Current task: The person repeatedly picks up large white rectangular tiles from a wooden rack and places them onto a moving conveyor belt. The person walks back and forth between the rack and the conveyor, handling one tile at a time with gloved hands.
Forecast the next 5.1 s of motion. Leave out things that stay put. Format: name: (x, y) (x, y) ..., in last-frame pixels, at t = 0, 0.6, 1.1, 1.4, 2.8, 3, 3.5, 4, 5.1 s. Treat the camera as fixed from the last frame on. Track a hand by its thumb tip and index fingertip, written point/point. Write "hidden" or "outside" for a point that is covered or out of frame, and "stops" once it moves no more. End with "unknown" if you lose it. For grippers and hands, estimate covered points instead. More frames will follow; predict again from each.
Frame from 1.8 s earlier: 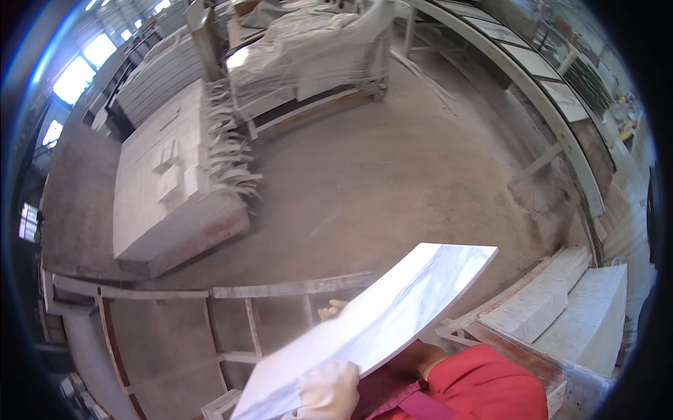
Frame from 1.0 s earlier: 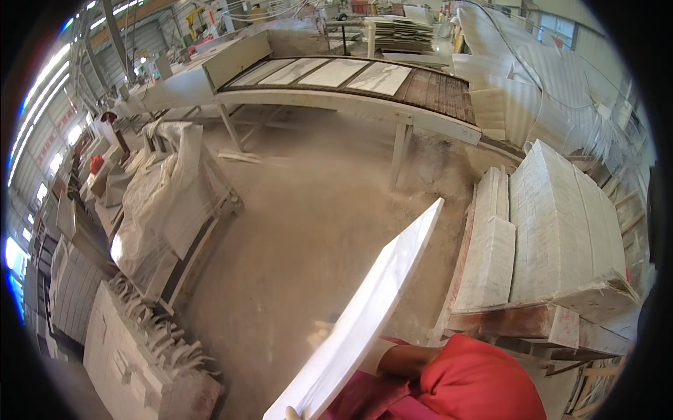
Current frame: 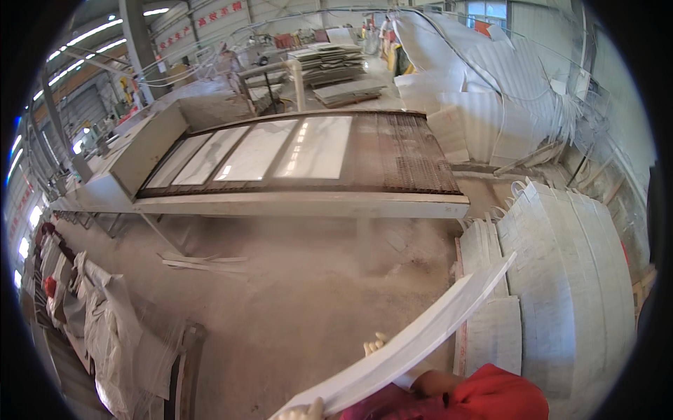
white marble tile with long grey vein: (405, 346) (388, 219) (372, 159) (384, 158) (389, 184) (389, 182) (368, 147) (368, 147) hidden
left hand: (328, 411)/(313, 407) (304, 257)/(297, 256) (323, 164)/(318, 177) (345, 169)/(348, 179) (317, 190)/(317, 190) (327, 231)/(326, 232) (342, 298)/(347, 298) (378, 371)/(381, 368) (436, 399)/(435, 395)
right hand: (381, 346)/(371, 342) (399, 238)/(388, 237) (417, 170)/(409, 174) (417, 150)/(414, 162) (413, 146)/(411, 154) (412, 136)/(412, 144) (358, 162)/(351, 161) (325, 303)/(319, 310) outside

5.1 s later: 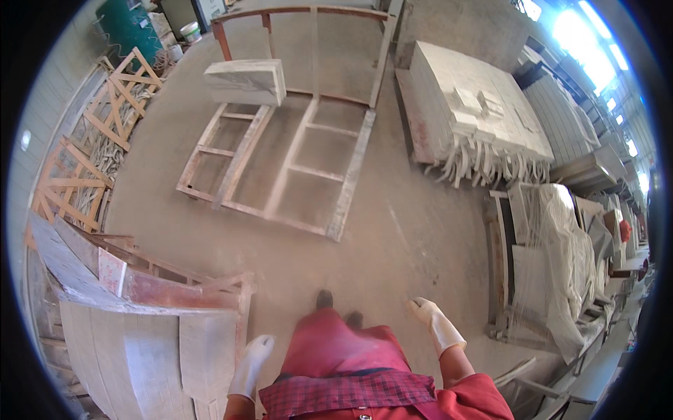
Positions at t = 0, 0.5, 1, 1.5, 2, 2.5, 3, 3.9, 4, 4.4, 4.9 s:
white marble tile with branching grey veins: (242, 86) (242, 86) (242, 86) (242, 86) (242, 86) (242, 84) (243, 87) (248, 116) (251, 119) (261, 131) (328, 175)
left hand: (271, 339)/(272, 338) (264, 311)/(268, 312) (240, 263)/(241, 267) (215, 228)/(217, 233) (226, 124)/(224, 125) (239, 87)/(238, 78) (238, 87)/(237, 79) (221, 109)/(221, 111) (221, 109)/(221, 110) (228, 113)/(230, 114) (290, 133)/(294, 131)
right hand: (409, 302)/(412, 301) (395, 283)/(392, 286) (368, 221)/(366, 227) (355, 202)/(356, 209) (343, 249)/(342, 254) (309, 184)/(310, 197) (290, 143)/(292, 159) (278, 194)/(276, 205) (272, 203)/(269, 214) (260, 187)/(260, 200) (320, 213)/(320, 202)

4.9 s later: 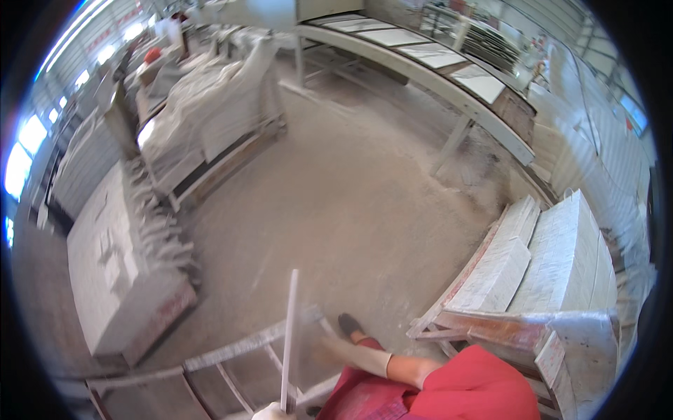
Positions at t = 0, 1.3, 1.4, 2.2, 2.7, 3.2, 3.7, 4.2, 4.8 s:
white marble tile with branching grey veins: (292, 352) (435, 212) (436, 210) (483, 153) (501, 109) (507, 125) (505, 129) (502, 138) (509, 107)
left hand: (295, 412)/(287, 412) (364, 196)/(364, 175) (369, 191)/(369, 171) (455, 106)/(448, 103) (474, 81)/(465, 83) (486, 107)/(481, 112) (487, 111)/(481, 118) (476, 83)/(475, 84) (459, 107)/(457, 111)
right hand: (319, 336)/(309, 345) (425, 194)/(411, 192) (428, 194)/(414, 192) (482, 164)/(473, 163) (515, 142)/(510, 142) (532, 138)/(526, 140) (527, 141)/(523, 145) (528, 137)/(525, 142) (516, 98)/(513, 103)

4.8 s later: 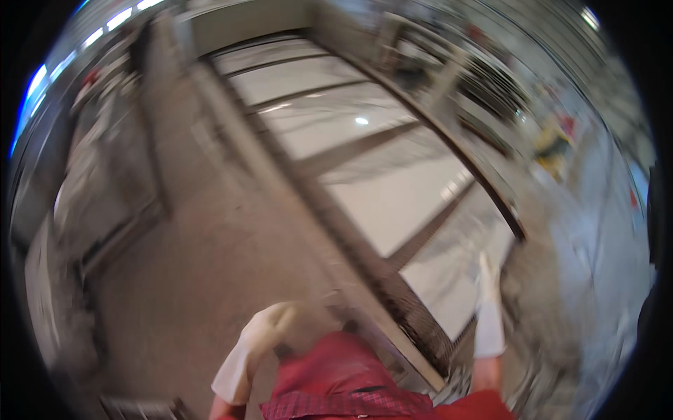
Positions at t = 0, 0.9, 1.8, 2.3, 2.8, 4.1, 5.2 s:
left hand: (290, 312)/(295, 306) (222, 416)/(228, 417) outside outside outside unknown
right hand: (482, 251)/(474, 250) (237, 290)/(242, 291) (145, 323)/(151, 323) (135, 359)/(142, 357) (130, 402)/(135, 400) outside outside

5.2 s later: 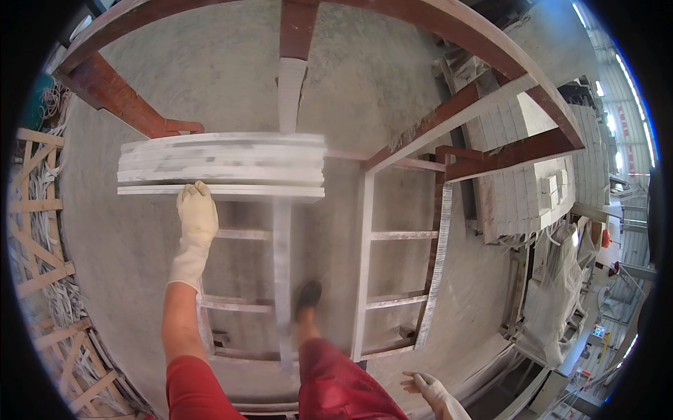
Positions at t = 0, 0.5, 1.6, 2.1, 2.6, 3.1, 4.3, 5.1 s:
white marble tile with broad grey band: (221, 191) (221, 211) (405, 356) (450, 410) outside outside outside outside
left hand: (205, 198)/(199, 182) (195, 210)/(191, 206) (372, 382)/(360, 370) outside (489, 397)/(500, 393) (490, 418)/(496, 415) outside outside
right hand: (416, 374)/(406, 374) (408, 374)/(398, 372) (394, 371)/(381, 362) (452, 389)/(458, 377) (438, 417)/(442, 407) outside outside outside

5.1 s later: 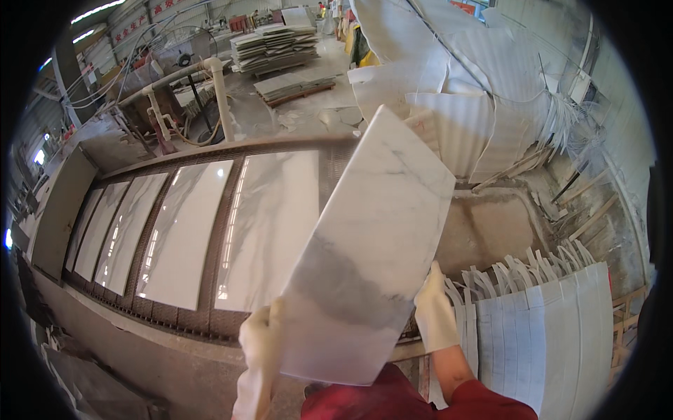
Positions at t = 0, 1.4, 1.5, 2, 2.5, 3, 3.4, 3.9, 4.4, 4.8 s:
white marble tile with broad grey band: (366, 252) (381, 245) (380, 244) (369, 241) (369, 241) (369, 241) hidden hidden hidden hidden
left hand: (279, 304)/(276, 316) (276, 250)/(283, 247) (258, 260)/(264, 254) (289, 367)/(293, 356) outside outside outside outside outside outside
right hand: (432, 259)/(418, 255) (419, 209)/(414, 217) (421, 210)/(420, 219) (392, 201)/(386, 213) (266, 406)/(270, 407) outside outside outside outside outside

